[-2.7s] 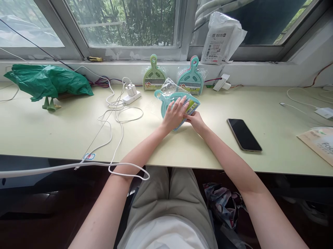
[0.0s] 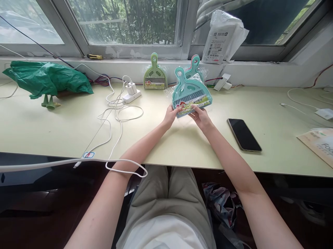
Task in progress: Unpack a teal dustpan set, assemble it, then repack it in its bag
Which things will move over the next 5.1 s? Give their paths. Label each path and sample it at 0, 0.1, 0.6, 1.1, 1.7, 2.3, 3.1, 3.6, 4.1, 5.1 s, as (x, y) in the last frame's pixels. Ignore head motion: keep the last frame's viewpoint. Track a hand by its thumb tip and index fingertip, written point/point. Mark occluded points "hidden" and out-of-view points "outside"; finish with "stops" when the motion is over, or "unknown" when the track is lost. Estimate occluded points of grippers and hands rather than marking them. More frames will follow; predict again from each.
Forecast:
teal dustpan and brush set in clear bag: (190, 94) (190, 94) (190, 94) (190, 94) (187, 93) (177, 97) (179, 101) (182, 102) (183, 100) (185, 100)
left hand: (182, 107)/(180, 103) (182, 107)/(180, 103) (184, 107)/(181, 102) (182, 107)/(180, 101) (179, 106)/(177, 99) (169, 104)/(168, 99) (171, 108)/(173, 106) (176, 113)/(177, 107) (177, 114)/(177, 106) (177, 111)/(175, 95)
right hand: (191, 105)/(192, 103) (192, 105)/(191, 104) (190, 107)/(191, 104) (194, 104)/(193, 104) (201, 101)/(196, 103) (200, 108)/(198, 98) (197, 106)/(193, 109) (200, 105)/(197, 106) (201, 104)/(198, 105) (199, 109)/(199, 103)

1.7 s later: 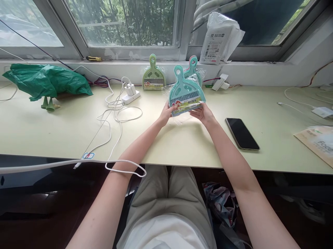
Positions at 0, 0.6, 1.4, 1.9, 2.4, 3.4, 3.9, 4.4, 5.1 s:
teal dustpan and brush set in clear bag: (185, 93) (175, 98) (178, 102) (181, 102) (182, 100) stops
left hand: (178, 106)/(175, 99) (168, 104)/(166, 100) (170, 108)/(171, 106) (175, 113)/(176, 107) (176, 114)/(175, 106) (176, 111)/(174, 96) (174, 108)/(172, 100) (175, 109)/(172, 104) (177, 108)/(172, 105)
right hand: (200, 101)/(194, 103) (198, 108)/(197, 98) (196, 106)/(192, 109) (198, 105)/(195, 106) (199, 104)/(197, 104) (197, 109)/(197, 103) (197, 108)/(198, 103) (192, 107)/(197, 101) (190, 110)/(193, 105)

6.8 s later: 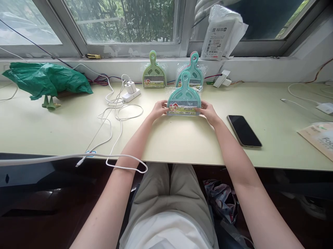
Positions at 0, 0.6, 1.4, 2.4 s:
left hand: (171, 110)/(172, 104) (169, 110)/(171, 104) (168, 109)/(170, 101) (170, 104)/(166, 96)
right hand: (194, 108)/(194, 102) (193, 110)/(194, 101) (195, 111)/(195, 101) (198, 102)/(198, 95)

